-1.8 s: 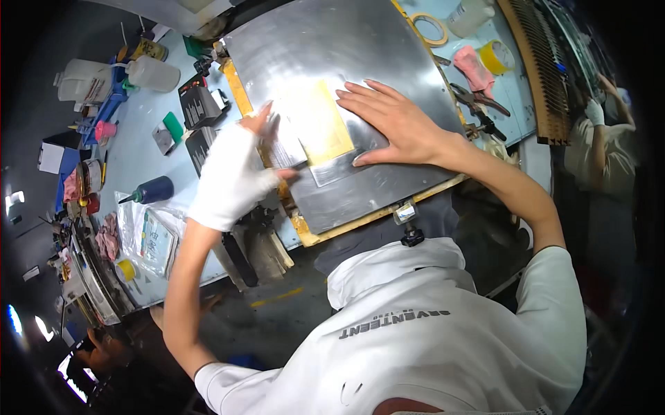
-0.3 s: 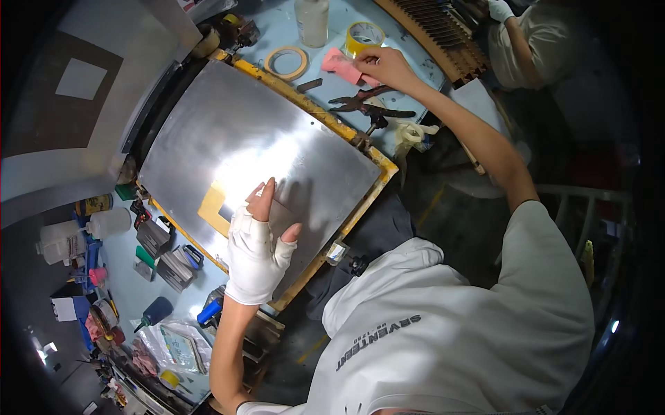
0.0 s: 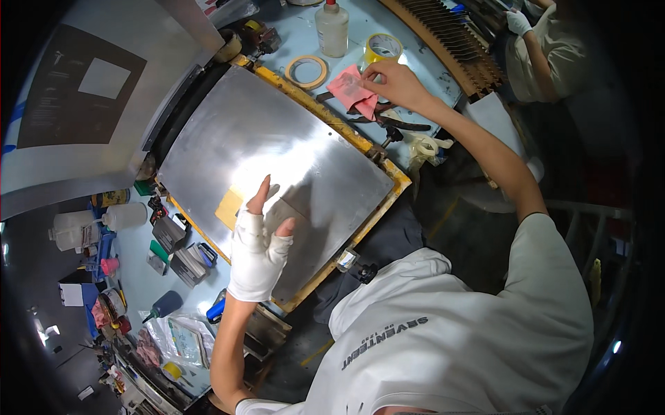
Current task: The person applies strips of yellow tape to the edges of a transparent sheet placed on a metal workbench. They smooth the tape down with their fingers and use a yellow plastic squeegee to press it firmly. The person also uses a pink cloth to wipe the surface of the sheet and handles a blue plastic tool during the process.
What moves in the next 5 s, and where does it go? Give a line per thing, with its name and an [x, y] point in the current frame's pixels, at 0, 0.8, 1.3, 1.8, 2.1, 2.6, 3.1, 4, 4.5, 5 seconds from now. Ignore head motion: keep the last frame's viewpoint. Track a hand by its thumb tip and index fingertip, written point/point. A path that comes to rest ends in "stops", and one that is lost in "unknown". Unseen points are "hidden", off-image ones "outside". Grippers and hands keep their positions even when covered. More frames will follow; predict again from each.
screen printing frame with brown stencil: [88, 99] [88, 99] [88, 99] [88, 99] [88, 99] [88, 99] [88, 99] hidden hidden [265, 178]
left hand: [291, 222]/[265, 179] [284, 238]/[258, 202] [296, 238]/[270, 199] [294, 250]/[266, 211] [295, 254]/[267, 215] [297, 256]/[268, 219] [296, 259]/[268, 222] [263, 281]/[236, 260] [228, 315]/[215, 285] [265, 305]/[281, 303]
right hand: [365, 83]/[367, 78] [368, 80]/[370, 65] [347, 95]/[333, 80] [359, 92]/[338, 73] [361, 90]/[341, 68] [361, 90]/[344, 72] [366, 90]/[352, 63] unknown

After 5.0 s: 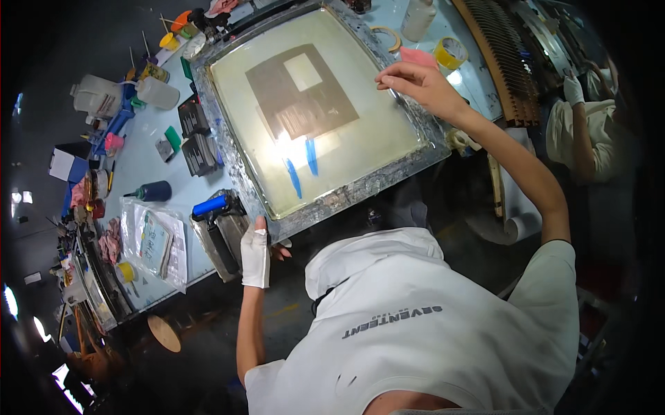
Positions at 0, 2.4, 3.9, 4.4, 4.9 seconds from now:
left hand: [260, 219]/[274, 228] [290, 167]/[269, 125] [221, 174]/[207, 149] [297, 169]/[272, 129] [292, 167]/[273, 131]

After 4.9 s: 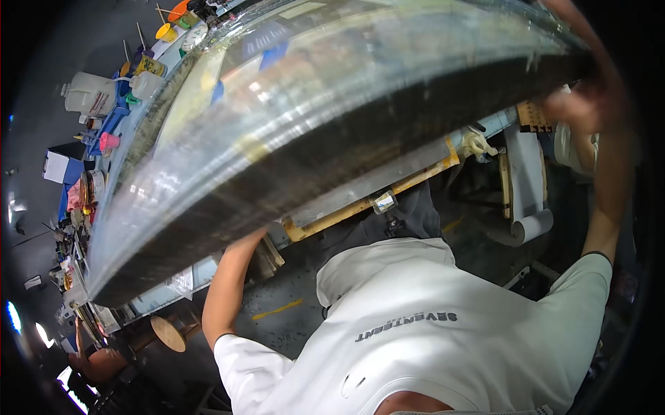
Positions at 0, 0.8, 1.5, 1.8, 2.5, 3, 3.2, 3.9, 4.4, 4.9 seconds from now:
screen printing frame with brown stencil: hidden [317, 105] [317, 105] [326, 110] [276, 80] [286, 92] [327, 84] [320, 112] stops
left hand: [310, 167]/[291, 127] [313, 190]/[318, 143] [313, 220]/[322, 165] [294, 250]/[318, 220] [81, 263]/[49, 263] [146, 275]/[45, 198] [271, 280]/[229, 235] [315, 190]/[317, 142] [310, 196]/[322, 147] [313, 195]/[321, 148]

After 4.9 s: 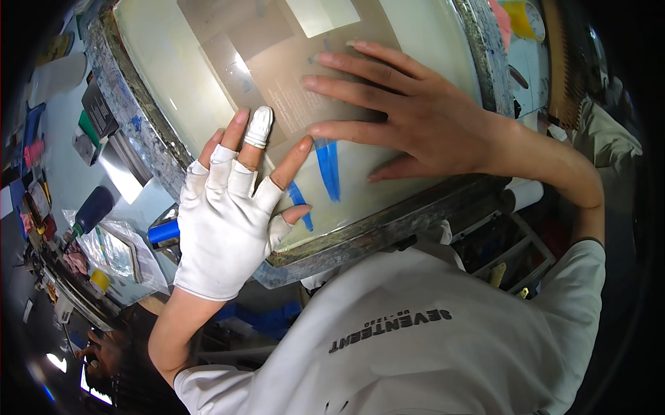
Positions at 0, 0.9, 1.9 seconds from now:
right hand: [390, 173]/[318, 136] [389, 172]/[328, 130] [375, 176]/[322, 129]

